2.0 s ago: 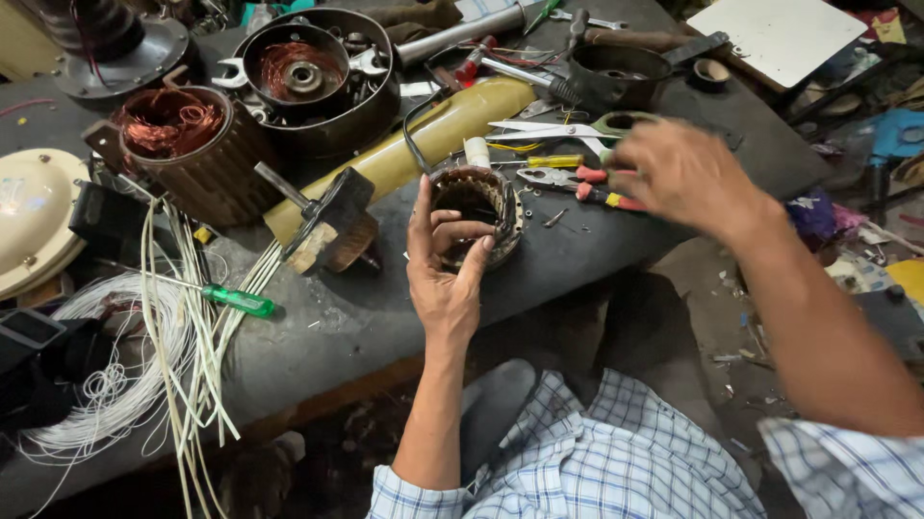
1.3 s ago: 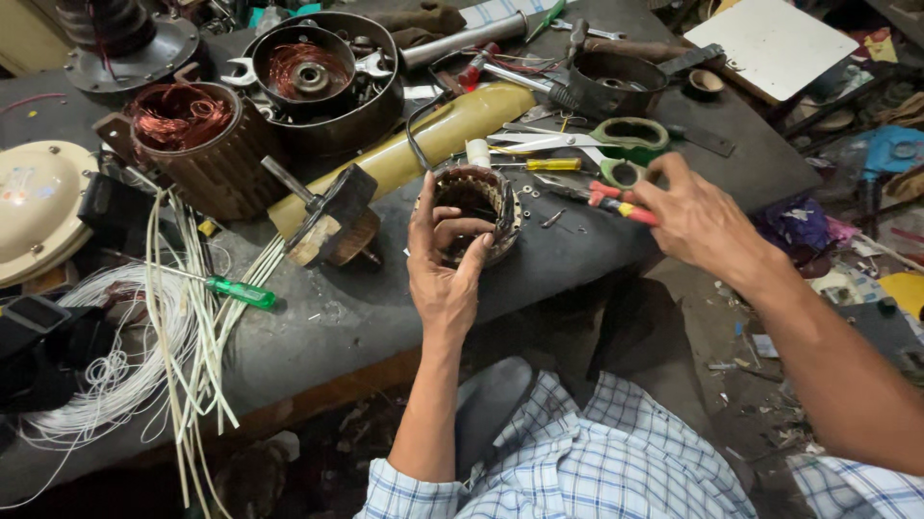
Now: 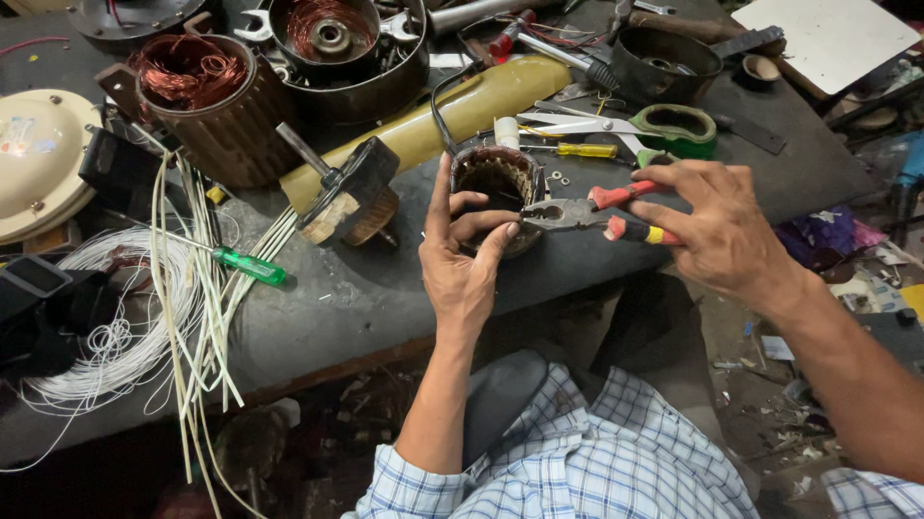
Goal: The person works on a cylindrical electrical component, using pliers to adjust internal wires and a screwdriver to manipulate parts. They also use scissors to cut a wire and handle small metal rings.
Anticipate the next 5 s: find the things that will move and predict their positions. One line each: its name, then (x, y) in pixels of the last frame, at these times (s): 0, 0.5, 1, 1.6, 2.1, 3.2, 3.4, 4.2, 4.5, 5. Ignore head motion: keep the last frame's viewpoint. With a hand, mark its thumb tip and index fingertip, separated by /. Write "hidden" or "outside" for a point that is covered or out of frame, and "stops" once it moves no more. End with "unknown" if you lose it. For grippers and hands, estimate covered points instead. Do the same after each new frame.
red-handled pliers: (601, 215) (599, 224) (599, 236) (602, 231) (601, 240) (600, 249) (599, 241) (600, 233) stops
right hand: (665, 239)/(637, 210) (666, 263)/(639, 228) (657, 279)/(629, 243) (657, 279)/(635, 241) (652, 281)/(626, 242) (644, 301)/(617, 257) (648, 286)/(625, 249) (651, 267)/(623, 239) stops

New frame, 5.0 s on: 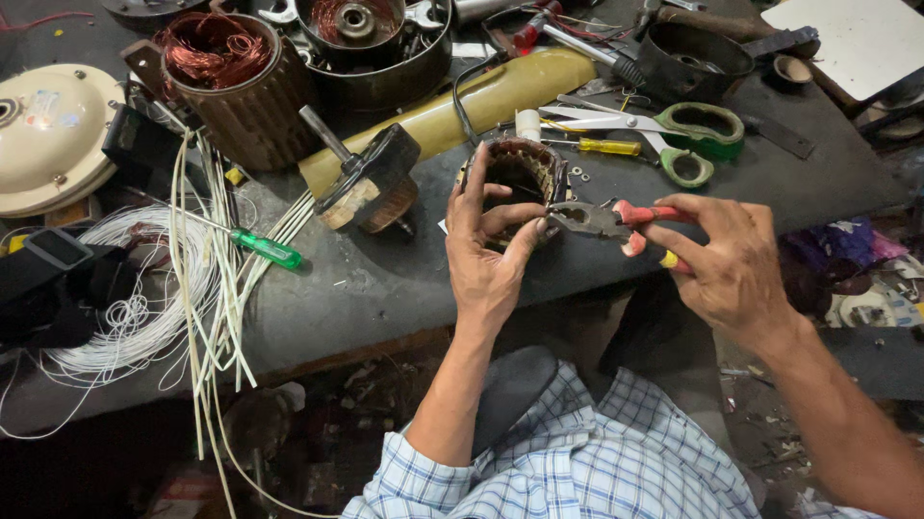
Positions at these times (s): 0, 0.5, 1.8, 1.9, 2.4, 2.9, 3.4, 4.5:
red-handled pliers: (624, 226) (625, 232) (618, 245) (620, 248) (611, 277) stops
left hand: (543, 225)/(482, 149) (545, 230)/(493, 147) (546, 215)/(485, 143) (547, 216)/(486, 146) (555, 218)/(491, 159) stops
right hand: (676, 266)/(650, 235) (678, 267)/(653, 239) (659, 292)/(634, 250) (659, 302)/(636, 256) (634, 339)/(617, 279) (625, 349)/(610, 301) (616, 356)/(592, 310) (628, 348)/(604, 308)

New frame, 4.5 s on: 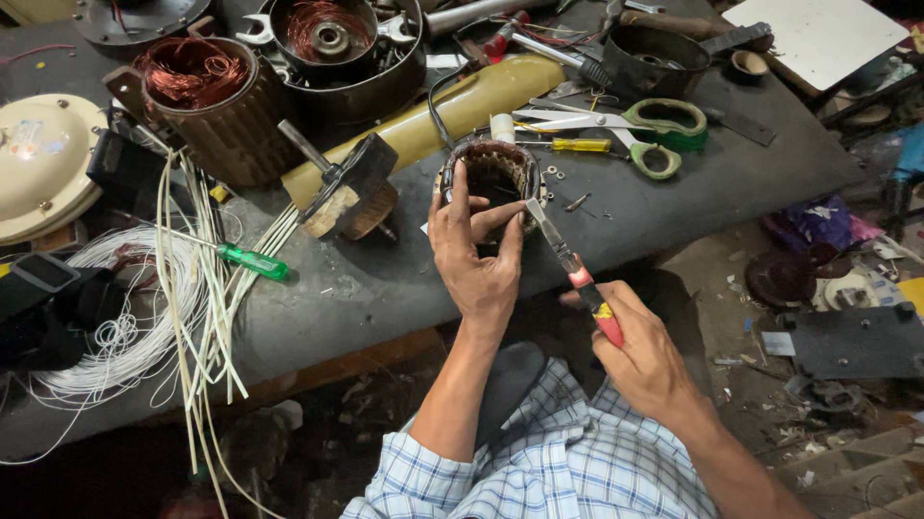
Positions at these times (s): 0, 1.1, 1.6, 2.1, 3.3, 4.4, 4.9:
red-handled pliers: (577, 274) (581, 267) (603, 252) (603, 228) (598, 169) (588, 185) (588, 185)
green-handled scissors: (618, 121) (618, 121) (618, 121) (618, 121) (618, 121) (619, 127) (591, 243)
left hand: (521, 215)/(459, 163) (520, 214)/(458, 163) (519, 214)/(464, 162) (519, 216)/(468, 160) (521, 217)/(471, 151) (507, 212)/(445, 152) (508, 216)/(437, 154)
right hand: (601, 335)/(576, 298) (605, 319)/(595, 273) (636, 301)/(618, 257) (658, 270)/(627, 232) (633, 202)/(632, 164) (652, 166)/(634, 111) (578, 303)/(604, 219)

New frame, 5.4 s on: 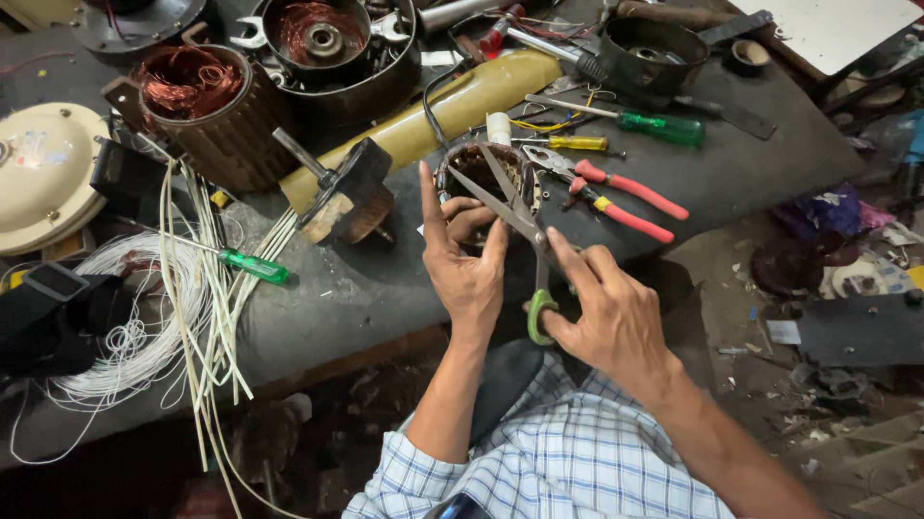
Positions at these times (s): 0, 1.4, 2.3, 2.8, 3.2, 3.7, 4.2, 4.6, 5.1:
green-handled scissors: (536, 235) (562, 236) (613, 208) (607, 151) (552, 146) stops
left hand: (503, 221)/(419, 167) (503, 221)/(422, 171) (502, 223)/(431, 166) (510, 225)/(444, 167) (505, 220)/(439, 165) (504, 217)/(435, 163) (504, 217)/(431, 162) (506, 220)/(439, 163) (513, 222)/(450, 161)
right hand: (543, 309)/(554, 230) (539, 309)/(575, 222) (596, 264)/(630, 188) (626, 194)/(626, 127) (521, 220)/(504, 190) (522, 224)/(525, 198) (520, 225)/(515, 203) (527, 214)/(530, 194) (534, 221)/(536, 202)

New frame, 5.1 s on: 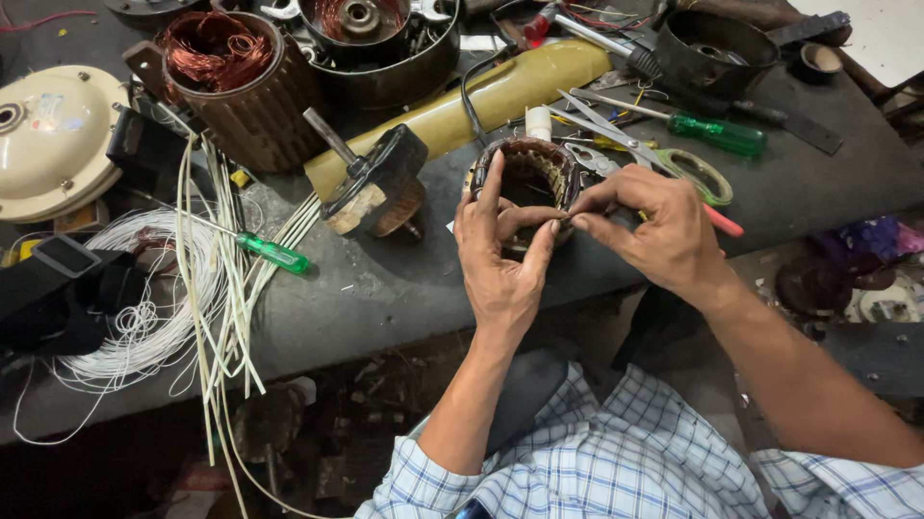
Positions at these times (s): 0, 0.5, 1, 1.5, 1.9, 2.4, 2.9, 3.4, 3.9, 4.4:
left hand: (559, 225)/(499, 153) (556, 225)/(499, 156) (553, 225)/(484, 154) (548, 223)/(475, 161) (551, 222)/(478, 155) (546, 221)/(475, 156) (547, 220)/(477, 154) (547, 225)/(481, 156) (546, 225)/(485, 155) (549, 231)/(490, 158)
right hand: (581, 225)/(585, 205) (570, 232)/(580, 211) (560, 225)/(575, 210) (562, 224)/(591, 221) (564, 224)/(573, 206) (556, 216)/(559, 202) (561, 228)/(551, 217) (584, 236)/(542, 232) (585, 233)/(561, 241) (576, 231)/(562, 219)

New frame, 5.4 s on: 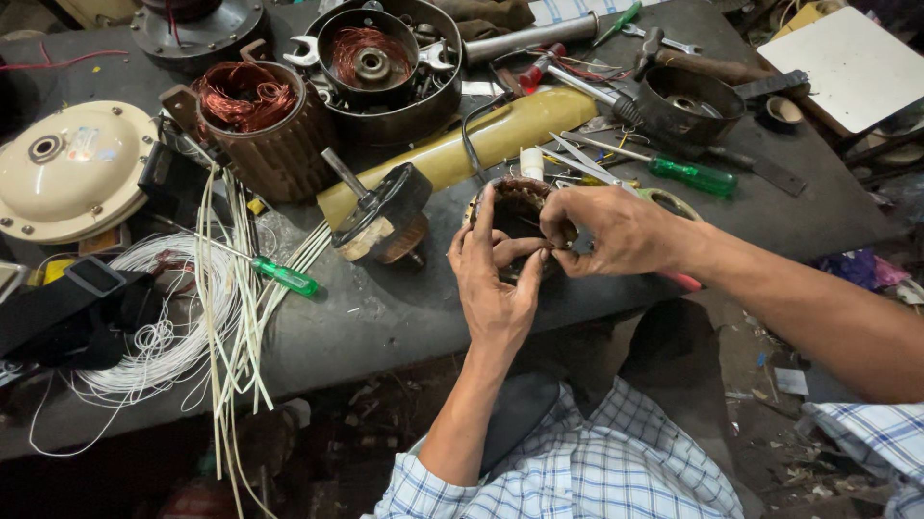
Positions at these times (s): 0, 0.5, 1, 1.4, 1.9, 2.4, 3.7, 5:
right hand: (556, 258)/(551, 229) (562, 260)/(548, 237) (575, 264)/(541, 260) (573, 267)/(555, 255) (568, 262)/(559, 246) stops

